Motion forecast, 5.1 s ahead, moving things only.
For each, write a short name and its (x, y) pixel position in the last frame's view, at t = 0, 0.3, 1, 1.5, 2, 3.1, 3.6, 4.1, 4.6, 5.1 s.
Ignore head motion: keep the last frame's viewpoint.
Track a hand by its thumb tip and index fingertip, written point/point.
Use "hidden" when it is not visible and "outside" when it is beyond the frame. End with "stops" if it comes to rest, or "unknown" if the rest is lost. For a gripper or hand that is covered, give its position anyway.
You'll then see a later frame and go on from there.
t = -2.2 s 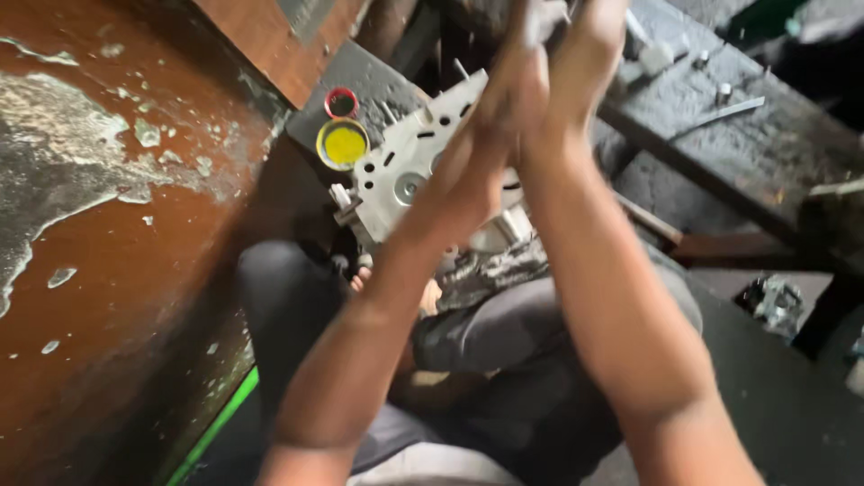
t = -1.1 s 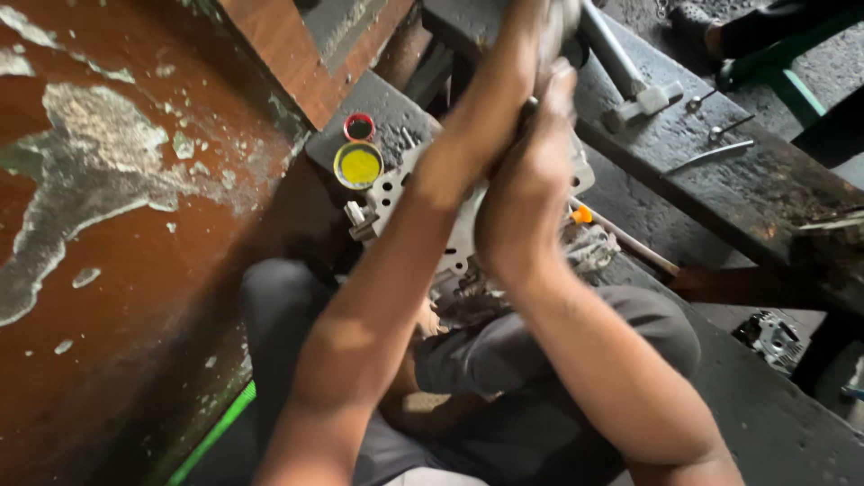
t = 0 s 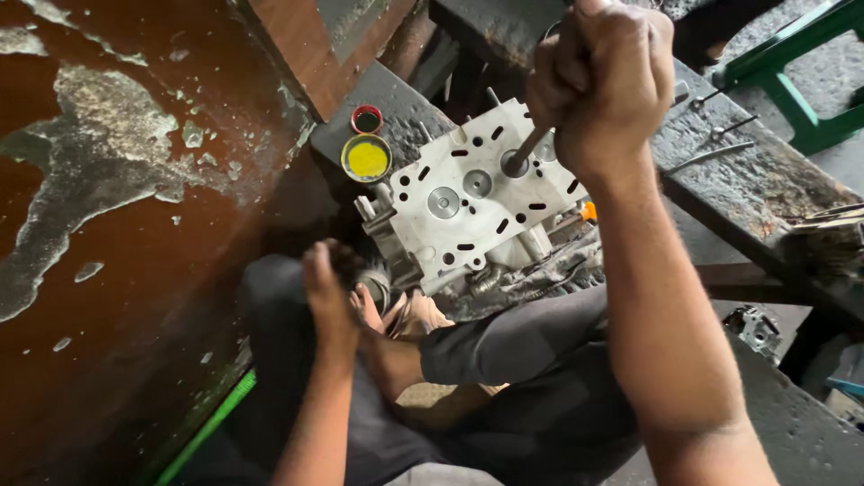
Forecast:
dark valve lapping stick: (543, 130) (560, 120) (558, 144) (597, 122) (549, 136) (545, 129) (585, 124) (550, 134) (550, 124) (587, 115)
left hand: (328, 256)/(340, 246) (347, 238)/(366, 242) (340, 234)/(356, 238) (342, 236)/(360, 238) (344, 235)/(361, 238) (348, 235)/(367, 236) (349, 234)/(369, 235) (349, 233)/(372, 233) (351, 235)/(368, 237) (352, 227)/(366, 222)
right hand: (609, 16)/(591, 95) (597, 101)/(581, 131) (552, 115)/(584, 107) (681, 79)/(664, 72) (549, 130)/(574, 103) (577, 94)/(562, 110) (626, 93)/(622, 84) (542, 142)/(576, 127) (585, 62)/(574, 92) (613, 114)/(609, 96)

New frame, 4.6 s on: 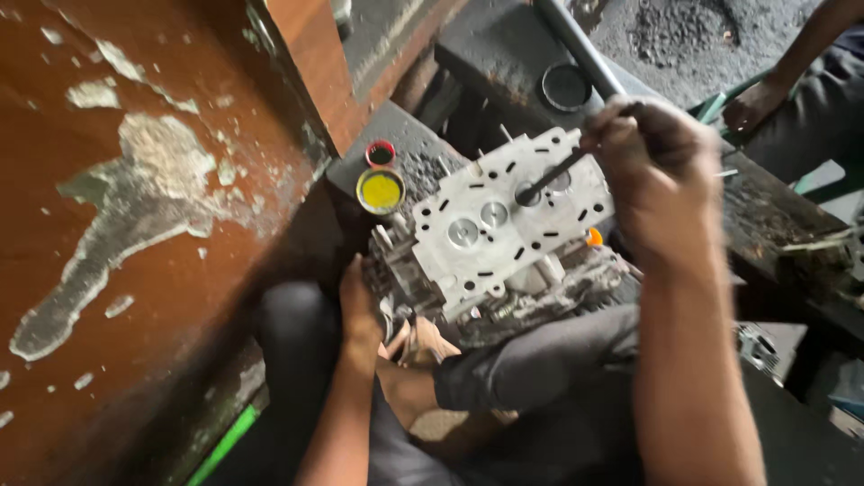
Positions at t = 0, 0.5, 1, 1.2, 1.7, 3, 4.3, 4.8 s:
dark valve lapping stick: (568, 161) (600, 154) (553, 165) (568, 160) (548, 164) (545, 169) (567, 160) (563, 150)
left hand: (356, 260)/(372, 263) (359, 253)/(372, 248) (372, 255)/(384, 249) (371, 251)/(382, 243) (378, 260)/(388, 256) (365, 255)/(381, 245) (475, 348)/(441, 299) (458, 355)/(443, 301)
right hand: (601, 110)/(589, 133) (623, 153)/(620, 137) (547, 181)/(580, 170) (608, 164)/(606, 127) (595, 161)/(591, 144) (612, 61)/(617, 141) (532, 177)/(580, 122) (548, 176)/(566, 138)

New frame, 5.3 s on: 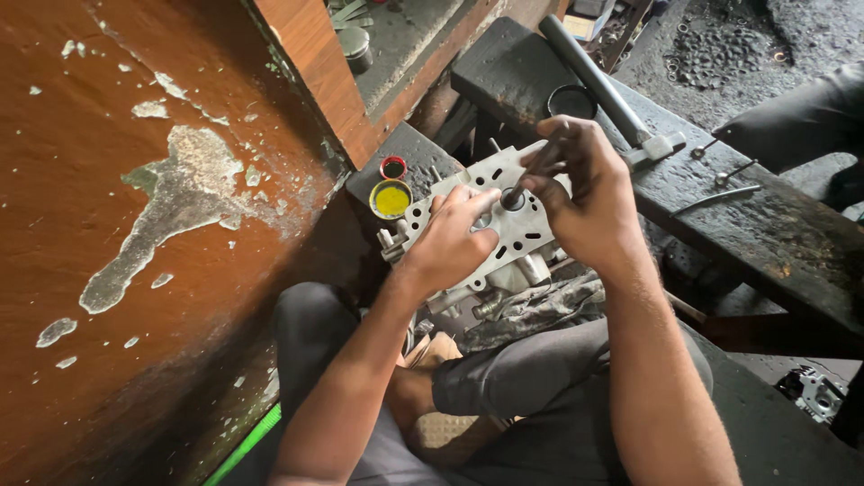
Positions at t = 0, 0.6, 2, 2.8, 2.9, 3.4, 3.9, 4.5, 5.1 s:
dark valve lapping stick: (539, 162) (546, 155) (536, 163) (543, 158) (542, 160) (540, 155) (558, 166) (513, 152) (541, 182)
left hand: (488, 234)/(496, 194) (491, 229)/(492, 191) (450, 234)/(479, 214) (495, 340)/(488, 325) (491, 342)/(488, 332) (508, 374)/(491, 354) (589, 229)/(557, 138) (533, 50)/(556, 4) (335, 218)/(352, 183)
right hand: (524, 177)/(539, 126) (530, 175)/(557, 137) (530, 185)/(547, 119) (537, 184)/(560, 117) (521, 179)/(561, 119) (592, 96)/(573, 86) (652, 56)/(596, 73) (557, 136)/(543, 111) (594, 96)/(584, 150)

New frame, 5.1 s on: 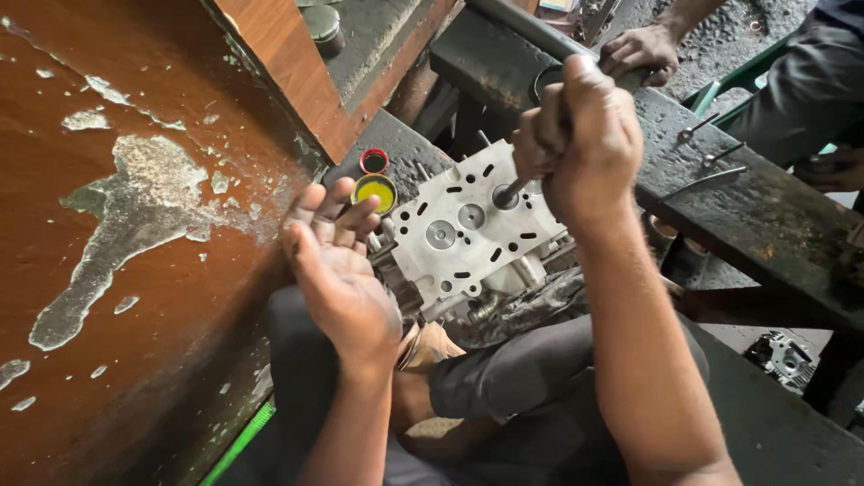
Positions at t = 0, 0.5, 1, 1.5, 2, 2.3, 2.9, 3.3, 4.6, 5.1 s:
dark valve lapping stick: (527, 177) (516, 182) (515, 138) (545, 154) (562, 121) (560, 128) (556, 143) (553, 153) (534, 118) (524, 138)
left hand: (305, 229)/(323, 188) (412, 150)/(439, 124) outside (528, 143)/(548, 95) (573, 198)/(519, 97) (562, 132)/(504, 37) (594, 198)/(527, 95) (602, 209)/(524, 98) (591, 89)/(570, 16) (558, 125)/(544, 62)
right hand: (579, 82)/(571, 141) (562, 76)/(563, 128) (585, 81)/(554, 42) (601, 103)/(557, 73) (623, 46)/(594, 27) (560, 101)/(538, 89) (584, 74)/(563, 87) (571, 70)/(550, 97) (555, 83)/(539, 100) (524, 120)/(534, 95)

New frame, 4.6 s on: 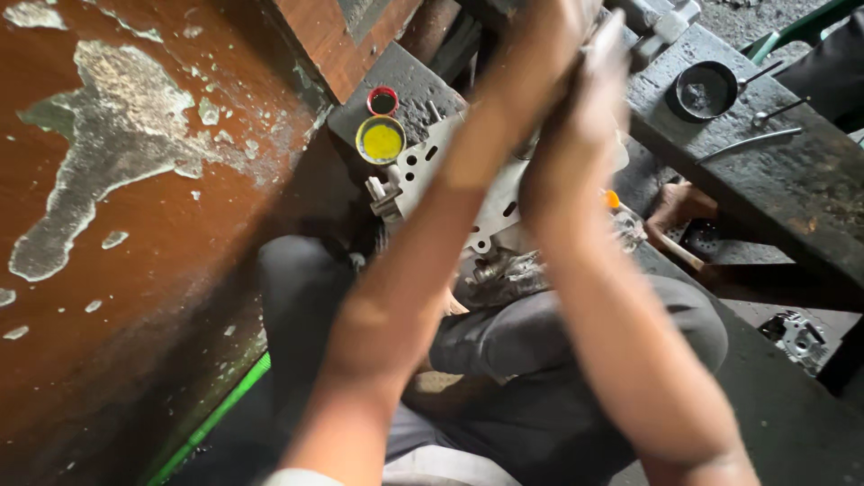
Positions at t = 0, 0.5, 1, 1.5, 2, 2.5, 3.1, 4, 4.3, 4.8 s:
dark valve lapping stick: (578, 65) (558, 94) (543, 122) (566, 100) (610, 40) (559, 103) (570, 132) (557, 111) (578, 100) (553, 129)
left hand: (653, 29)/outside (604, 76)/outside (360, 161)/(382, 118) (484, 98)/(506, 72) (618, 110)/(585, 37) (498, 248)/(473, 153) (377, 277)/(373, 258) (405, 257)/(413, 259) (403, 256)/(412, 254) (400, 253)/(404, 247)
right hand: (609, 22)/(584, 46) (557, 75)/(572, 47) outside/(579, 22) outside/(566, 6) outside outside (628, 63)/(613, 66) (534, 117)/(570, 96) (643, 91)/(629, 75) (580, 97)/(594, 96)

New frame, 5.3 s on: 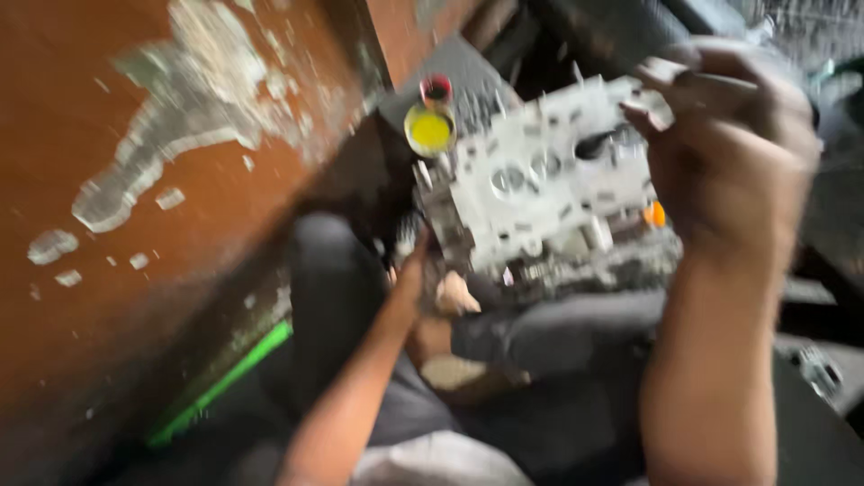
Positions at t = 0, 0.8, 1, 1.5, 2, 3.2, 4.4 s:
dark valve lapping stick: (632, 127) (648, 98) (675, 87) (641, 103) (637, 103) (651, 93) (638, 107)
left hand: (429, 236)/(467, 247) (422, 227)/(446, 224) (424, 230)/(446, 226) (431, 230)/(450, 224) (428, 240)/(450, 234) (428, 237)/(446, 228) (414, 240)/(433, 239)
right hand: (677, 51)/(655, 52) (653, 70)/(697, 62) (694, 66)/(694, 27) (635, 96)/(686, 84) (718, 83)/(728, 54) (689, 104)/(706, 58) (677, 95)/(661, 83)

